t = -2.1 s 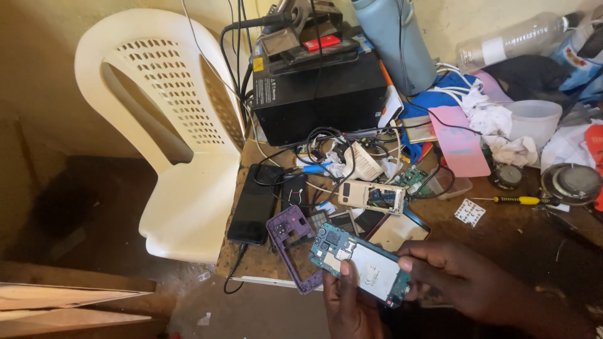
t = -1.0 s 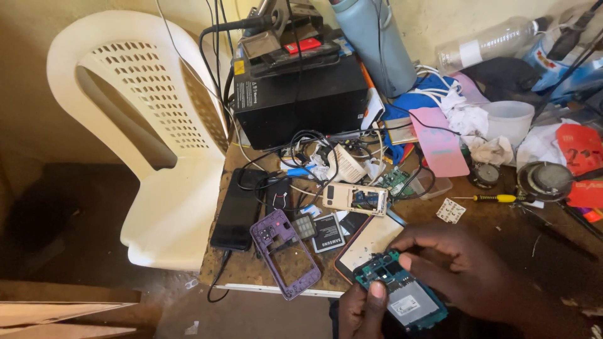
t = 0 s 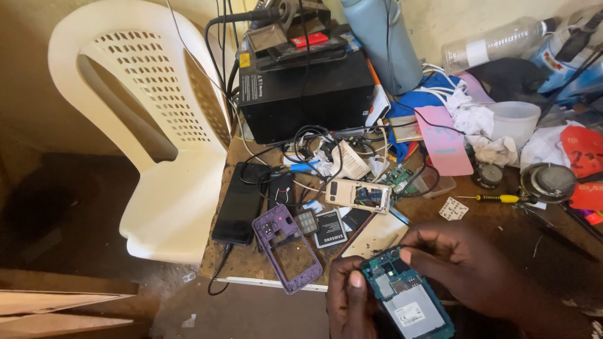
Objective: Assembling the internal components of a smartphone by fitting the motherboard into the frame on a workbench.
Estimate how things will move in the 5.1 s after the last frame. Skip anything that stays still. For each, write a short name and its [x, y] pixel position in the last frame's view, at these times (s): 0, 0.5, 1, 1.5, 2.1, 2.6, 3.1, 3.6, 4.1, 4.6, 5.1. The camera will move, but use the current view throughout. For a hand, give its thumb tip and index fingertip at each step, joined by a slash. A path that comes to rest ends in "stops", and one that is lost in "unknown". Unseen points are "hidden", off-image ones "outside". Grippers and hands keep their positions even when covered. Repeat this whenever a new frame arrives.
green smartphone motherboard with metal plate: [406, 299] [396, 292] [378, 282] [379, 281] [380, 278] [380, 282] [377, 277] [392, 253] [391, 244] [397, 248] [388, 254]
purple smartphone frame: [288, 249] [288, 249] [288, 249] [288, 249] [288, 249] [288, 249] [288, 249] [289, 253] [305, 256] [346, 264] [365, 271]
left hand: [357, 273]/[367, 271] [357, 269]/[355, 269] [335, 265]/[331, 266] [337, 264]/[331, 263] [341, 265]/[332, 258] [359, 264]/[348, 247] [320, 279]/[308, 248] [272, 265]/[251, 249] [278, 257]/[281, 237] [344, 278]/[319, 238] [317, 265]/[323, 229]
right hand: [401, 254]/[404, 267] [397, 249]/[391, 270] [412, 294]/[414, 307] [411, 298]/[410, 307] [409, 295]/[408, 300] [399, 288]/[378, 262] [384, 292]/[363, 262] [402, 263]/[380, 225] [404, 230]/[377, 260] [404, 240]/[375, 218] [386, 272]/[372, 227]

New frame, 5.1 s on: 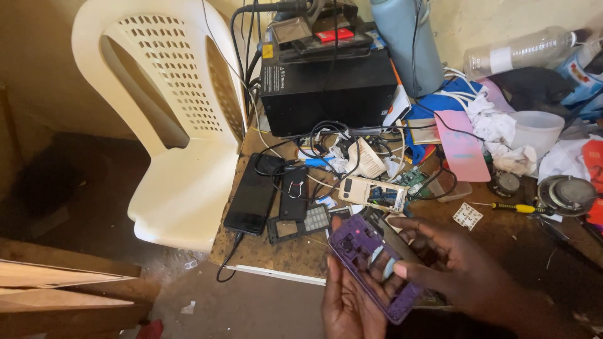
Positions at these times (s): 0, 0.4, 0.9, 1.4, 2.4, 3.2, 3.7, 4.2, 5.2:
green smartphone motherboard with metal plate: [400, 252] [380, 258] [372, 258] [365, 266] [356, 268] [438, 281] [370, 257] [372, 254] [416, 242]
purple smartphone frame: [375, 268] [376, 262] [369, 262] [364, 268] [356, 270] [437, 283] [370, 258] [354, 250] [379, 271]
left hand: [329, 258]/[336, 223] [334, 263]/[348, 224] [328, 263]/[341, 224] [321, 262]/[332, 224] [338, 257]/[321, 222] [392, 293]/[390, 274] [357, 261]/[353, 227] [344, 263]/[378, 229] [353, 271]/[327, 225]
right hand: [398, 270]/[385, 225] [371, 286]/[376, 224] [366, 292]/[375, 232] [387, 268]/[374, 225] [397, 293]/[389, 295] [441, 229]/[433, 237] [410, 266]/[406, 233] [370, 296]/[385, 238] [448, 231]/[401, 237]

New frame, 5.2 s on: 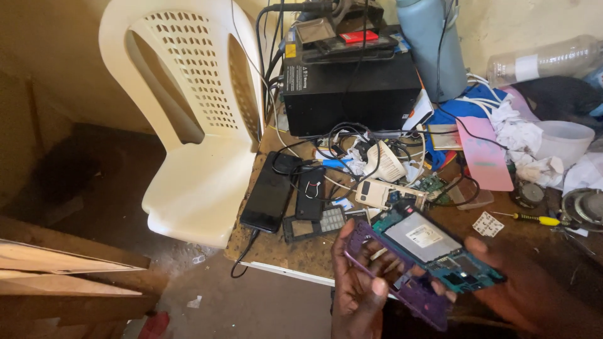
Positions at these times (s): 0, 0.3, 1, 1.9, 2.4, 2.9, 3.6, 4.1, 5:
green smartphone motherboard with metal plate: [436, 249] [431, 264] [427, 288] [411, 282] [408, 284] [409, 275] [419, 287] [416, 288] [430, 257]
purple smartphone frame: [398, 276] [409, 283] [424, 288] [411, 282] [408, 284] [409, 275] [419, 287] [416, 286] [430, 257]
left hand: [374, 275]/[345, 227] [392, 288]/[361, 234] [402, 312]/[371, 231] [364, 262]/[368, 232] [355, 264]/[364, 233] [358, 257]/[369, 246] [391, 269]/[394, 263] [393, 269]/[392, 265] [409, 279]/[397, 250]
right hand: [471, 239]/[419, 243] [445, 296]/[425, 238] [438, 326]/[415, 264] [442, 303]/[428, 234] [459, 294]/[452, 301] [457, 282]/[436, 258] [428, 283]/[417, 269] [415, 273]/[416, 276] [470, 235]/[451, 243]

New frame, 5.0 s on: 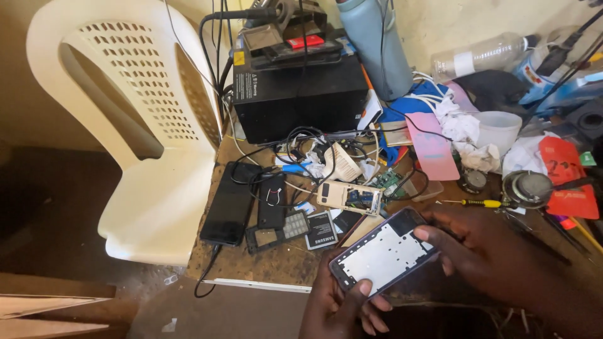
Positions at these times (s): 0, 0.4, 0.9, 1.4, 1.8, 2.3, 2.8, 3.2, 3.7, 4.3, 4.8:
green smartphone motherboard with metal plate: [386, 254] [376, 243] [374, 238] [352, 258] [389, 291] [384, 290] [387, 287] [386, 290] [383, 280] [387, 295] [391, 299]
purple smartphone frame: [386, 254] [376, 243] [374, 238] [352, 259] [389, 289] [384, 288] [387, 287] [386, 290] [383, 280] [387, 295] [393, 297]
left hand: [367, 279]/[358, 251] [360, 270]/[351, 249] [347, 265]/[355, 248] [378, 281]/[368, 268] [377, 287]/[379, 270] [367, 275]/[372, 278] [371, 278]/[366, 267] [363, 273]/[365, 273] [356, 273]/[355, 271] [366, 276]/[381, 280] [368, 276]/[376, 279]
right hand: [419, 229]/[405, 239] [399, 258]/[392, 238] [398, 239]/[394, 216] [380, 274]/[366, 260] [387, 283]/[381, 284] [380, 276]/[378, 280] [389, 267]/[384, 269] [390, 264]/[380, 262] [409, 250]/[399, 248] [388, 264]/[383, 264] [375, 267]/[379, 274]

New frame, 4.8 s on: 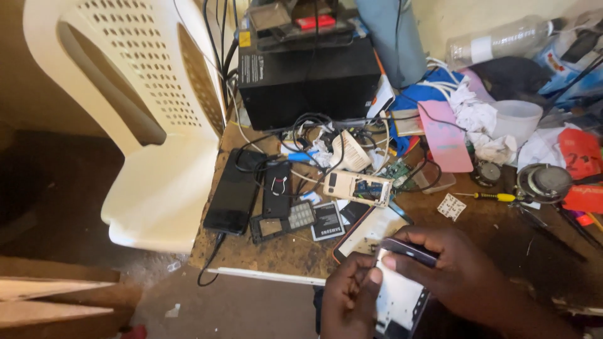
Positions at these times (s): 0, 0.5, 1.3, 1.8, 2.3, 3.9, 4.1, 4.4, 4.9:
green smartphone motherboard with metal plate: [400, 292] [368, 293] [379, 293] [389, 308] [394, 313] [404, 319] [400, 320] [406, 297] [417, 305]
purple smartphone frame: [402, 290] [365, 296] [379, 297] [390, 312] [395, 318] hidden hidden [403, 299] [415, 305]
left hand: [377, 269]/[385, 271] [359, 276]/[389, 290] [365, 276]/[397, 288] [369, 265]/[384, 259] [377, 268]/[388, 261] outside/[362, 338] outside [381, 300]/[391, 292] [391, 278]/[389, 303]
right hand: [384, 259]/[388, 266] [392, 268]/[367, 257] [388, 253]/[390, 276] [397, 263]/[388, 270] [381, 271]/[391, 293] [416, 333]/[419, 334] outside [440, 295]/[422, 277] [399, 264]/[420, 285]

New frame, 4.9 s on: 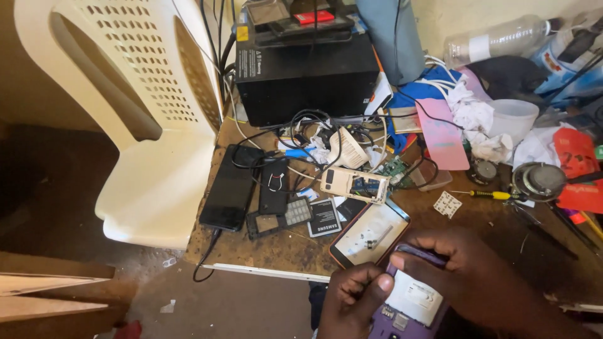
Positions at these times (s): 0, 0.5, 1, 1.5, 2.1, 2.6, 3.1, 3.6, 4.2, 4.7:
green smartphone motherboard with metal plate: [413, 299] [411, 269] [394, 254] [408, 250] [403, 262] [396, 277] [396, 275] [387, 281] [388, 291] [389, 286]
purple smartphone frame: [411, 299] [406, 271] [395, 260] [399, 250] [397, 266] [396, 277] [396, 275] [383, 276] [384, 284] [389, 286]
left hand: [388, 273]/[385, 298] [366, 264]/[371, 261] [357, 278]/[363, 265] [347, 279]/[360, 233] [342, 293]/[357, 270] [329, 256]/[350, 233] [334, 262]/[349, 234] [367, 268]/[376, 261] [358, 262]/[370, 261] [349, 257]/[364, 240]
right hand: [396, 260]/[416, 280] [426, 236]/[415, 251] [443, 250]/[416, 239] [444, 228]/[427, 230] [440, 276]/[408, 244] [407, 265]/[390, 264] [407, 259]/[396, 263] [387, 266]/[384, 262] [376, 266]/[374, 262] [387, 252]/[375, 247]

